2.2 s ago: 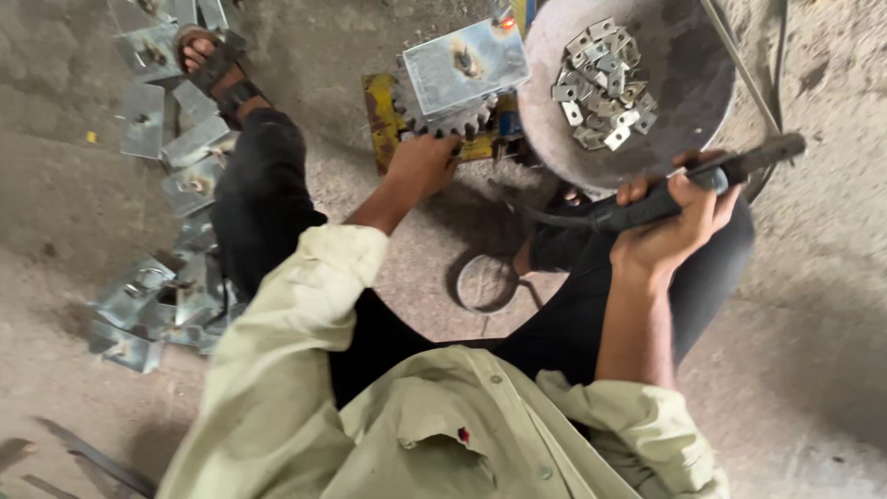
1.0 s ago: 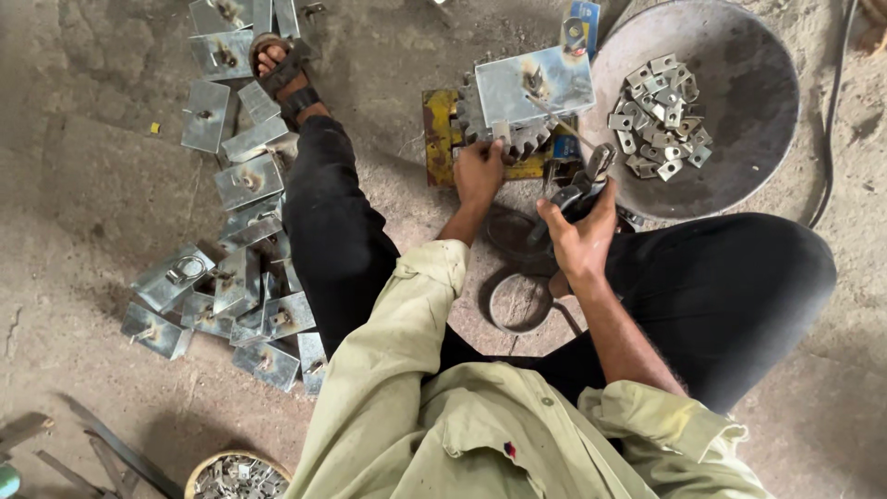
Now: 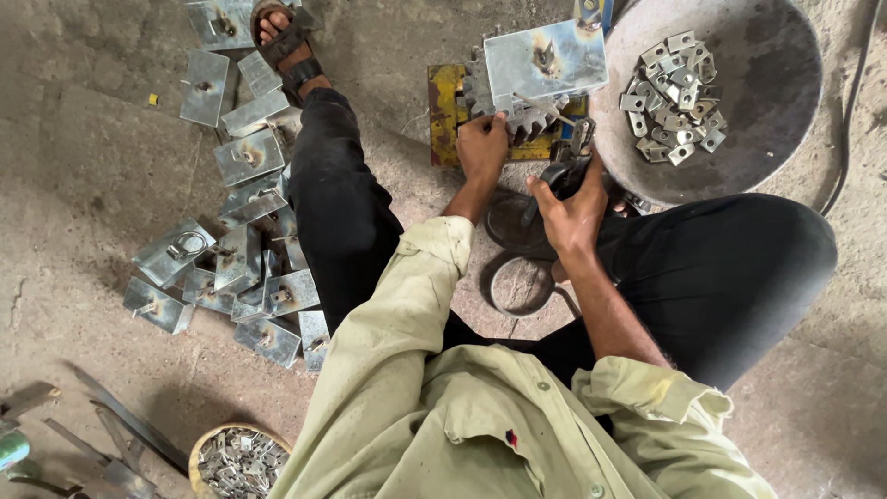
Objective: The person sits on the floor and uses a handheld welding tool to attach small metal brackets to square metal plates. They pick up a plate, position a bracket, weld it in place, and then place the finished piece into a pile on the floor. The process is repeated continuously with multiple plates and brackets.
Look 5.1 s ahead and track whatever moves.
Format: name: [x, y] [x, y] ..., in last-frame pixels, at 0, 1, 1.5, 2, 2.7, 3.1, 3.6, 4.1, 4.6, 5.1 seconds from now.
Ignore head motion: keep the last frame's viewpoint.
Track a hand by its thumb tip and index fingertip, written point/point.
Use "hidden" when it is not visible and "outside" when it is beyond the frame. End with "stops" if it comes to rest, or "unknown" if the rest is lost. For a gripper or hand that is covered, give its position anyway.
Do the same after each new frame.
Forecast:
black welding electrode holder: [570, 164] [575, 158] [567, 157] [614, 184] [644, 154] [647, 150] [612, 151] [569, 164] [561, 164] [562, 165]
rectangular metal plate with bolt: [546, 62] [546, 62] [546, 62] [546, 62] [525, 77] [508, 85] [482, 50] [471, 62] stops
small metal bracket with hole: [503, 107] hidden hidden [502, 110] [498, 132] [541, 131] [532, 82] [523, 97] hidden hidden
left hand: [501, 113]/[497, 120] [503, 116]/[508, 135] [503, 115]/[505, 131] [501, 112]/[504, 130] [467, 51]/[470, 70] [468, 114]/[481, 112] [453, 97]/[454, 84] [457, 102]/[456, 93] [462, 112]/[458, 100] [464, 104]/[461, 89]
right hand: [532, 180]/[583, 142] [537, 174]/[571, 144] [531, 182]/[578, 135] [651, 153]/[637, 153] [607, 154]/[666, 141] [611, 149]/[667, 135] [570, 164]/[653, 130] [535, 183]/[598, 134] [532, 185]/[587, 135] [535, 187]/[579, 138]

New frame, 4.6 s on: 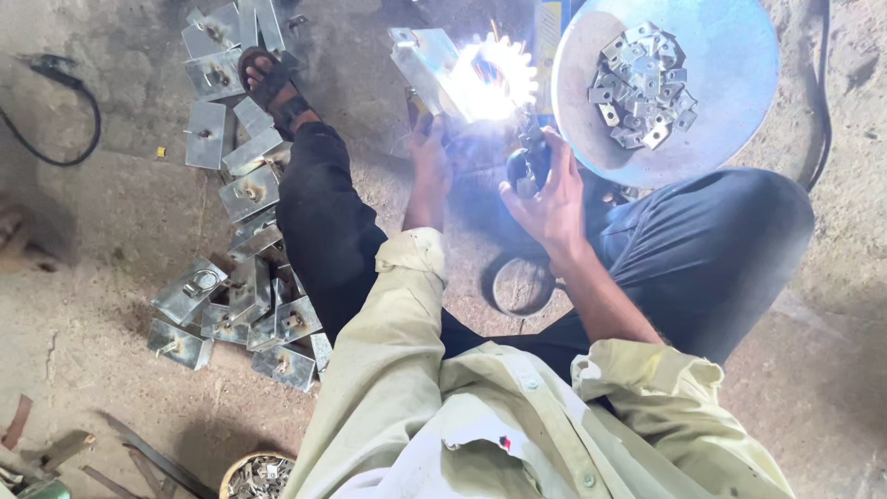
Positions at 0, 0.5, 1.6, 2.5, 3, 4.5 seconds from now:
black welding electrode holder: [529, 161] [530, 162] [572, 135] [591, 154] [584, 167] [569, 183]
rectangular metal plate with bolt: [437, 75] [441, 76] [433, 78] outside outside hidden
left hand: [439, 126]/[435, 114] [440, 118]/[435, 104] [433, 119]/[438, 115] outside [224, 69]/[163, 45] [374, 285]/[342, 280]
right hand: [505, 184]/[550, 130] [509, 186]/[542, 134] [532, 155]/[599, 114] [557, 169]/[615, 140] [552, 187]/[611, 152] [561, 164]/[584, 142]

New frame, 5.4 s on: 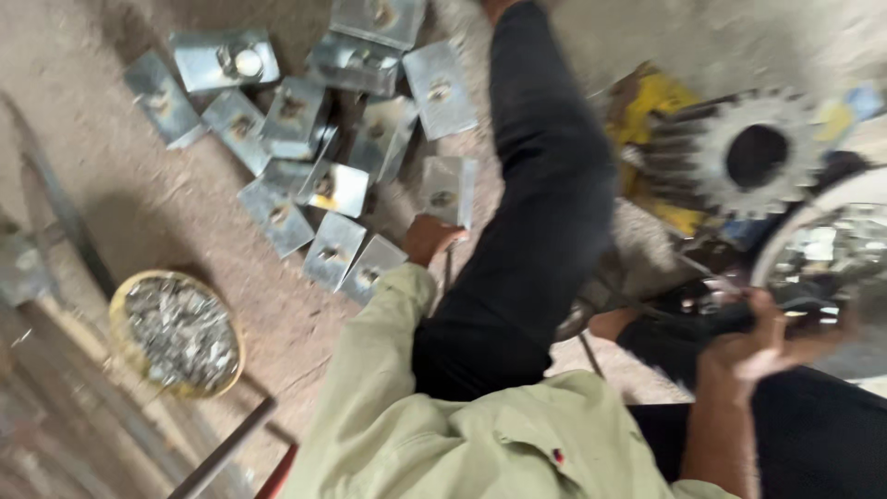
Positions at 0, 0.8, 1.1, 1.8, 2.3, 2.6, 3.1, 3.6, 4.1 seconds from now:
black welding electrode holder: [762, 313] outside outside outside outside outside outside outside outside
rectangular metal plate with bolt: [446, 193] outside outside [790, 184] [859, 207] stops
small metal bracket with hole: hidden hidden hidden hidden hidden hidden hidden [796, 303] [805, 217]
left hand: [474, 234]/[443, 218] [587, 76]/[531, 7] [859, 89]/[833, 78] [722, 206]/[819, 123] [853, 352]/outside [815, 310]/[828, 310] [803, 296]/[800, 291] [797, 316]/[779, 304] [809, 218]/[815, 218]
right hand: [745, 298]/[837, 286] outside outside outside outside outside outside outside [884, 404]/outside

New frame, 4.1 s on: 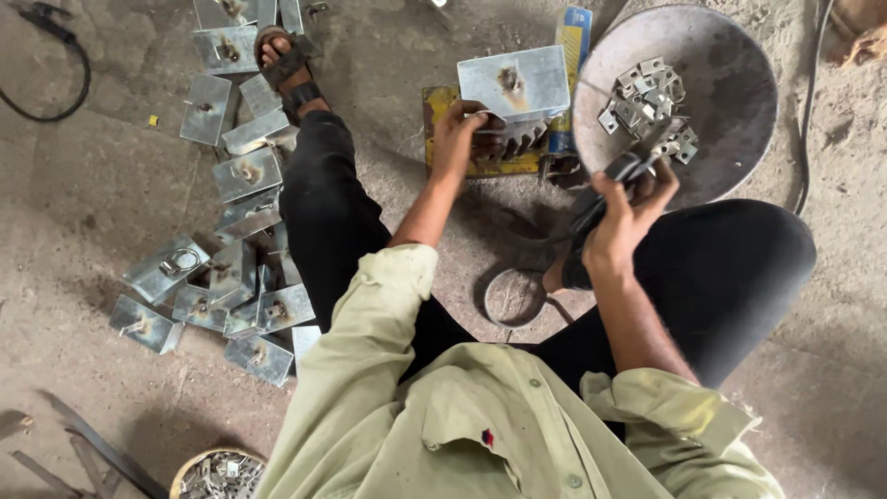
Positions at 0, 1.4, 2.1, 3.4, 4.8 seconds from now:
black welding electrode holder: [624, 172] [562, 165] [548, 166] hidden [550, 168]
left hand: [479, 117]/[484, 114] [473, 122]/[473, 115] [477, 129]/[473, 134] stops
right hand: [599, 180]/[649, 157] [531, 186]/[590, 152] [517, 190]/[573, 152] stops

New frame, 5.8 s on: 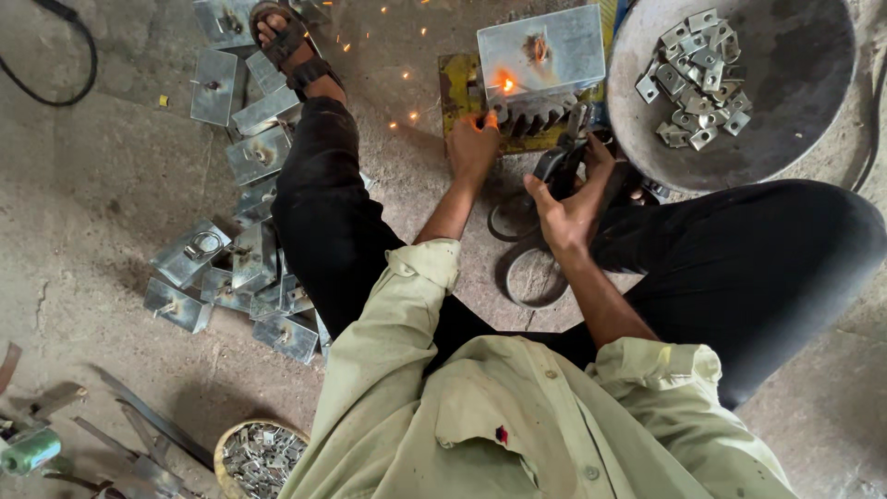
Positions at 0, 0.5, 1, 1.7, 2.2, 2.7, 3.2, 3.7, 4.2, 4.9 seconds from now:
black welding electrode holder: [563, 157] [562, 157] [569, 154] [572, 151] [567, 151] [634, 137] [665, 143] [674, 139] [645, 141] [597, 141]
rectangular metal plate with bolt: [541, 53] [541, 53] [541, 53] [541, 53] [541, 53] [541, 53] [541, 53] [520, 83] [516, 45] [505, 48]
small metal bracket with hole: [496, 103] [499, 104] hidden hidden hidden [499, 108] [494, 122] [538, 141] [568, 89] [561, 81]
left hand: [492, 112]/[489, 116] [494, 111]/[491, 114] [497, 113]/[494, 121] [493, 112]/[493, 133] [493, 113]/[495, 127] [493, 109]/[489, 113] [469, 60]/[465, 59] [457, 101]/[474, 105] [485, 93]/[483, 80] [494, 92]/[489, 81]
right hand: [529, 179]/[593, 137] [526, 179]/[589, 138] [537, 179]/[592, 140] [542, 173]/[589, 135] [534, 177]/[585, 134] [606, 153]/[669, 115] [637, 157]/[703, 125] [644, 155]/[705, 125] [610, 156]/[689, 118] [562, 175]/[626, 115]

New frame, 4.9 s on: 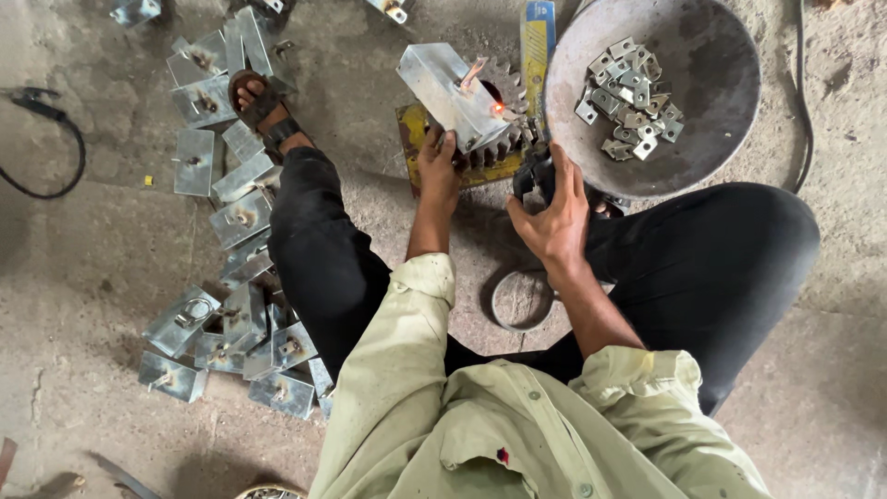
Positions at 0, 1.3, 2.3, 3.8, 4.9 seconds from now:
black welding electrode holder: [538, 166] [546, 165] [598, 149] [810, 129] [613, 170]
rectangular metal plate with bolt: [453, 94] [452, 82] [452, 97] [485, 87] [485, 87]
small metal bracket with hole: [510, 116] hidden hidden [518, 29] [518, 29]
left hand: [449, 134]/[444, 124] [456, 130]/[457, 129] [451, 138]/[448, 130] [588, 115]/[586, 115] [445, 137]/[441, 137]
right hand: [513, 201]/[558, 141] [519, 189]/[565, 141] [560, 170]/[630, 131] [793, 138]/[849, 112] [581, 194]/[640, 152]

